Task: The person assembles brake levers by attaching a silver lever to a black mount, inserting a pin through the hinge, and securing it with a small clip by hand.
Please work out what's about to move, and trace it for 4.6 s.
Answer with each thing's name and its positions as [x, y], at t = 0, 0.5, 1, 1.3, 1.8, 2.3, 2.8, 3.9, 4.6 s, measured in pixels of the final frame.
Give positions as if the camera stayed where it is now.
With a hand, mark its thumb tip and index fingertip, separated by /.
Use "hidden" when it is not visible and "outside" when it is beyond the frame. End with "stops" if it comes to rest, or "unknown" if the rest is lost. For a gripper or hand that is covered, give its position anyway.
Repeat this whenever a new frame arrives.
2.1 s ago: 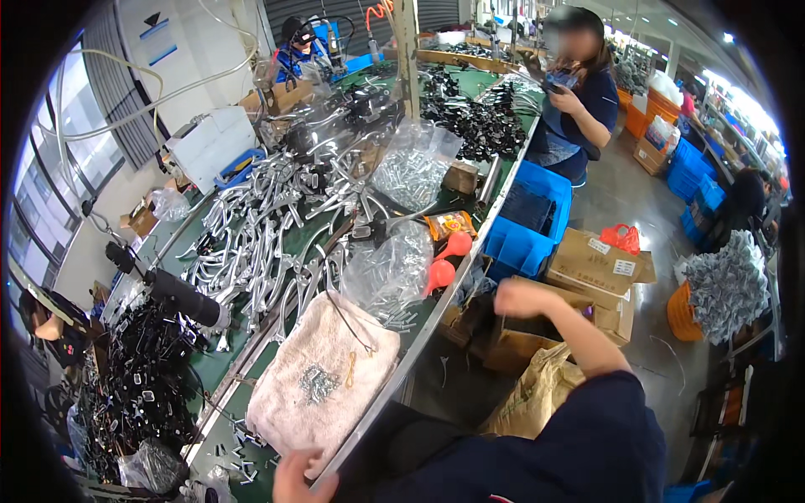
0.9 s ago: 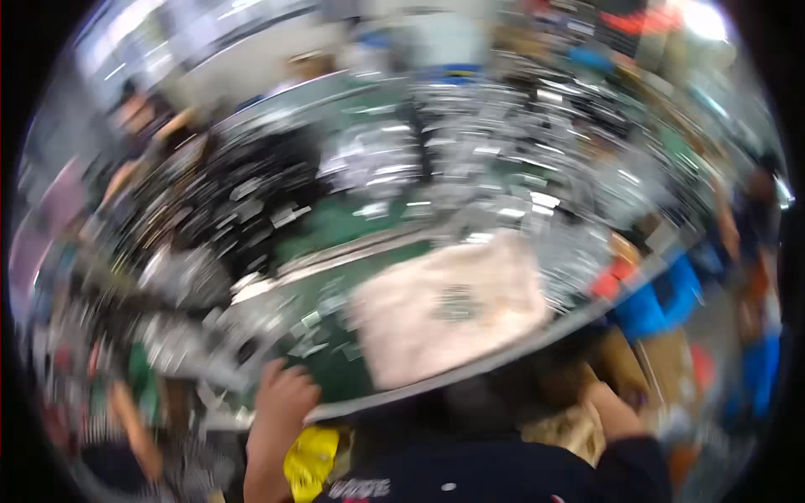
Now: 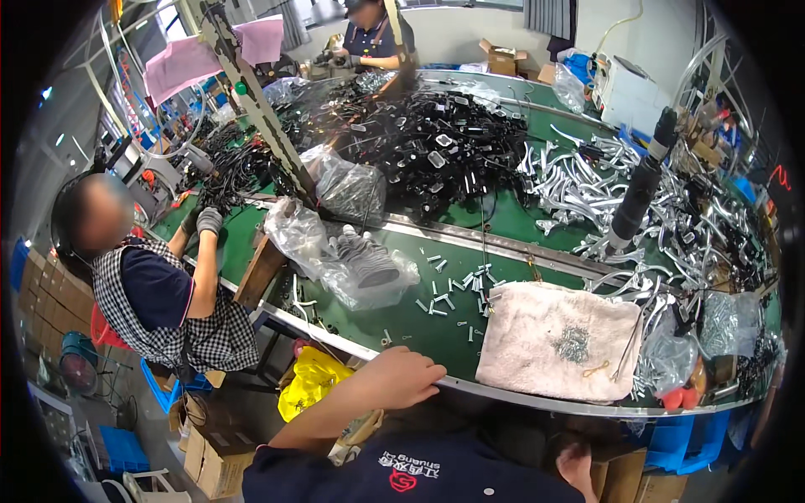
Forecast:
left hand: [434, 394]/[435, 377] [420, 375]/[423, 359] [367, 328]/[369, 305] [96, 251]/[101, 247] [97, 237]/[92, 245] [102, 246]/[96, 255] [116, 243]/[109, 253] [127, 251]/[122, 237] [346, 97]/[339, 59]
right hand: [566, 451]/[563, 456] [559, 447]/[559, 454] [652, 369]/[648, 375] [601, 338]/[598, 343] [570, 341]/[568, 346] [558, 346]/[558, 351] [559, 346]/[559, 351] [660, 355]/[655, 361] [559, 314]/[560, 321]

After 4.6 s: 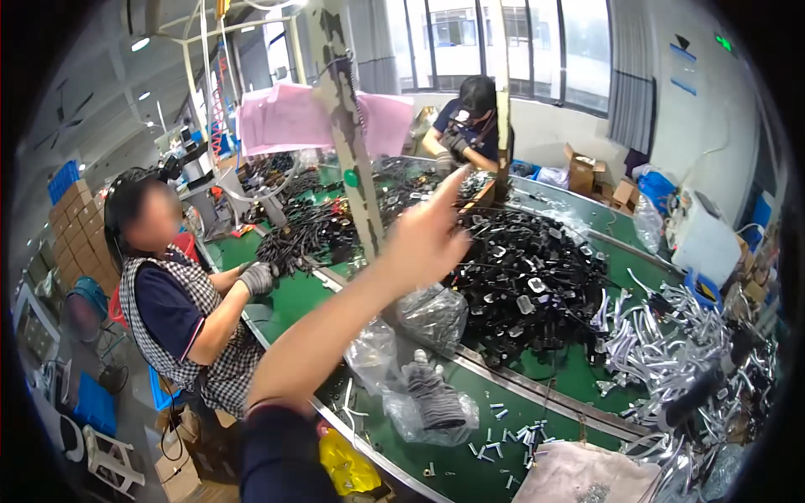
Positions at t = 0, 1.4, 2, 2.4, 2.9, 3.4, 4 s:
black brake mount with cable: hidden hidden hidden hidden hidden [534, 313] outside
left hand: [457, 230]/[458, 181] [479, 179]/[463, 155] [468, 179]/[457, 159] [494, 252]/[497, 222] [530, 321]/[549, 289] [530, 317]/[541, 297] outside/[535, 487]
right hand: [586, 462]/[584, 467] [566, 468]/[566, 473] [563, 467]/[564, 472] [560, 481]/[561, 486] [563, 493]/[563, 498] outside outside

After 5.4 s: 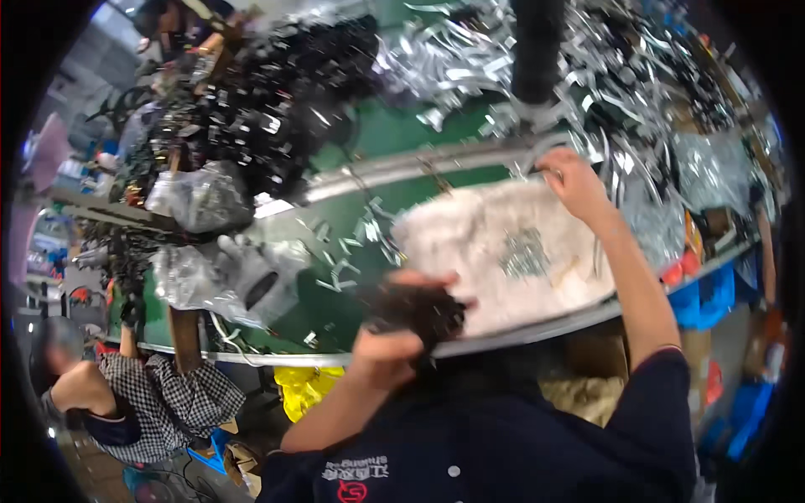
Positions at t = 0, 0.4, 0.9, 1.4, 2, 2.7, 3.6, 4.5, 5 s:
black brake mount with cable: [415, 314] [432, 361] [373, 319] [399, 304] [367, 334] [310, 370] [300, 372] [323, 398] [339, 413]
curved silver brake lever: hidden [536, 176] [571, 126] [567, 224] [443, 339] [382, 339] [369, 329] [384, 362] [398, 369]
left hand: [413, 351]/[425, 271] [427, 410]/[461, 338] [367, 353]/[372, 263] [388, 321]/[400, 258] [362, 359]/[358, 293] [331, 403]/[329, 334] [325, 399]/[320, 339] [361, 423]/[347, 382] [372, 438]/[367, 393]
right hand: [547, 174]/[545, 168] [547, 174]/[543, 160] [580, 143]/[576, 127] [573, 238]/[556, 246] [433, 360]/[446, 348] [362, 357]/[390, 352] [356, 350]/[399, 341] [375, 374]/[404, 354] [389, 383]/[412, 361]

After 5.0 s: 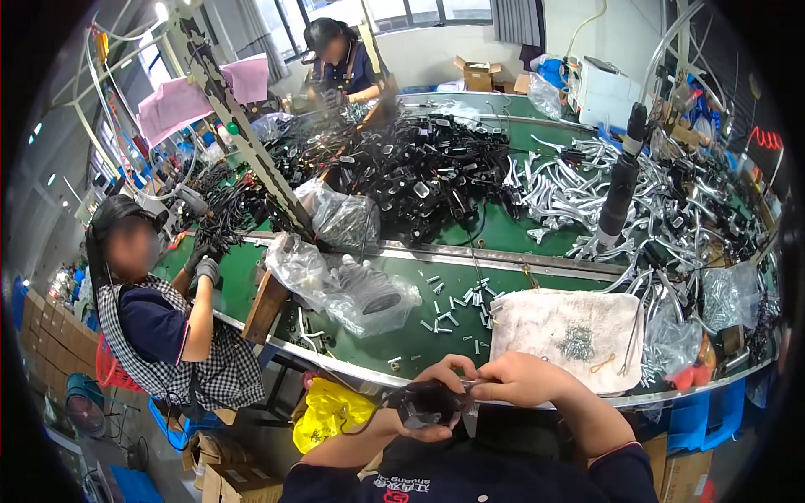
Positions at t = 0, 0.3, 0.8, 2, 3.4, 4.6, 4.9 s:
black brake mount with cable: [428, 404] [427, 407] [408, 385] [444, 362] [421, 380] [421, 363] [427, 362]
curved silver brake lever: [484, 384] [484, 386] [489, 362] [516, 356] [498, 362] [489, 352] [506, 325]
left hand: [444, 434]/[460, 392] [446, 435]/[455, 395] [419, 411]/[426, 368] [454, 395]/[469, 350] [437, 414]/[453, 373] [431, 395]/[444, 346] [448, 391]/[450, 339]
right hand: [472, 394]/[485, 391] [472, 398]/[486, 394] [468, 251]/[466, 232] [411, 146]/[410, 123] [452, 273]/[452, 270] [506, 357]/[511, 339] [507, 366]/[512, 348]

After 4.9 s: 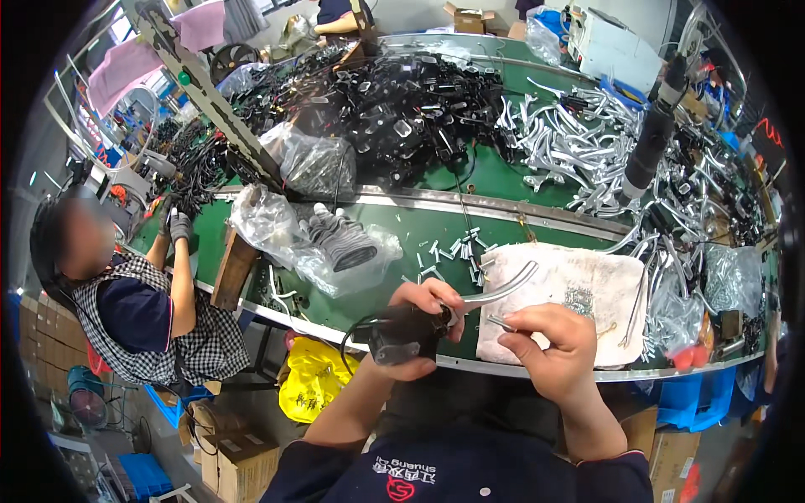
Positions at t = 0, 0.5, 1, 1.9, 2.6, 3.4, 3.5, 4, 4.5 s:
black brake mount with cable: [405, 334] [380, 330] [363, 341] [414, 365] [358, 377] [496, 335] [503, 337] [494, 352] [483, 368]
curved silver brake lever: [501, 292] [487, 286] [481, 286] hidden [428, 350] hidden hidden hidden [541, 389]
small silver hinge pin: [499, 323] [457, 341] [424, 328] hidden hidden hidden hidden hidden hidden
left hand: [431, 369]/[432, 308] [414, 371]/[410, 299] [398, 385]/[384, 311] [432, 401]/[450, 347] [376, 403]/[375, 350] [512, 364]/[514, 320] [524, 371]/[532, 327] [529, 392]/[547, 354] [497, 397]/[507, 367]
right hand: [500, 341]/[506, 321] [465, 357]/[469, 336] [431, 352]/[435, 333] [468, 297]/[477, 306] [341, 266]/[341, 254] [71, 225]/[72, 175] [82, 213]/[81, 170] [74, 209]/[80, 174] [256, 292]/[266, 280]

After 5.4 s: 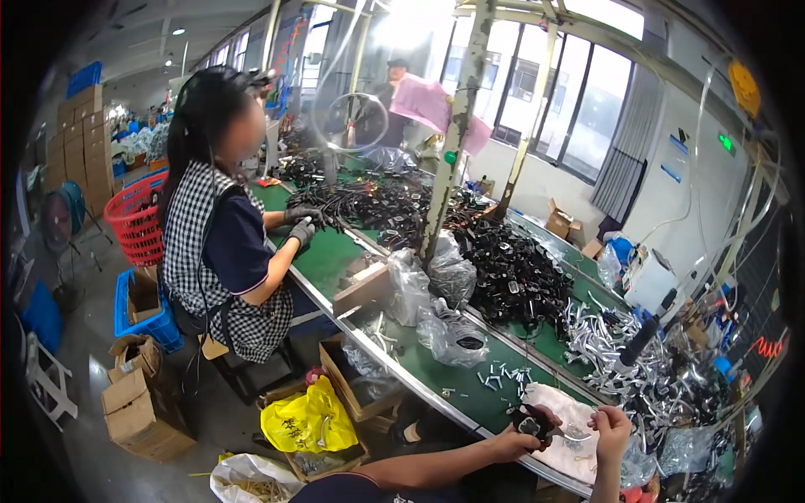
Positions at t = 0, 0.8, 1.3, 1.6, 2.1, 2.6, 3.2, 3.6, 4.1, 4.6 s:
black brake mount with cable: [537, 425] [547, 414] [542, 415] [547, 400] [552, 389] [550, 384] [541, 389] [538, 389] stops
curved silver brake lever: [575, 436] [578, 426] [570, 427] [578, 413] [592, 382] [592, 377] [589, 386] stops
small silver hinge pin: hidden hidden hidden hidden [567, 396] [565, 382] [558, 387] stops
left hand: [536, 445]/[552, 419] [549, 430]/[557, 411] [544, 430]/[551, 414] [545, 397]/[554, 393] [557, 414]/[562, 381] [552, 406]/[560, 374] [546, 413]/[555, 377] [543, 413]/[549, 378] stops
right hand: [599, 413]/[599, 409] [581, 430]/[583, 429] [570, 439]/[571, 437] [592, 427]/[594, 423] [563, 407]/[572, 400] [574, 370]/[578, 374] [563, 369]/[566, 376] stops

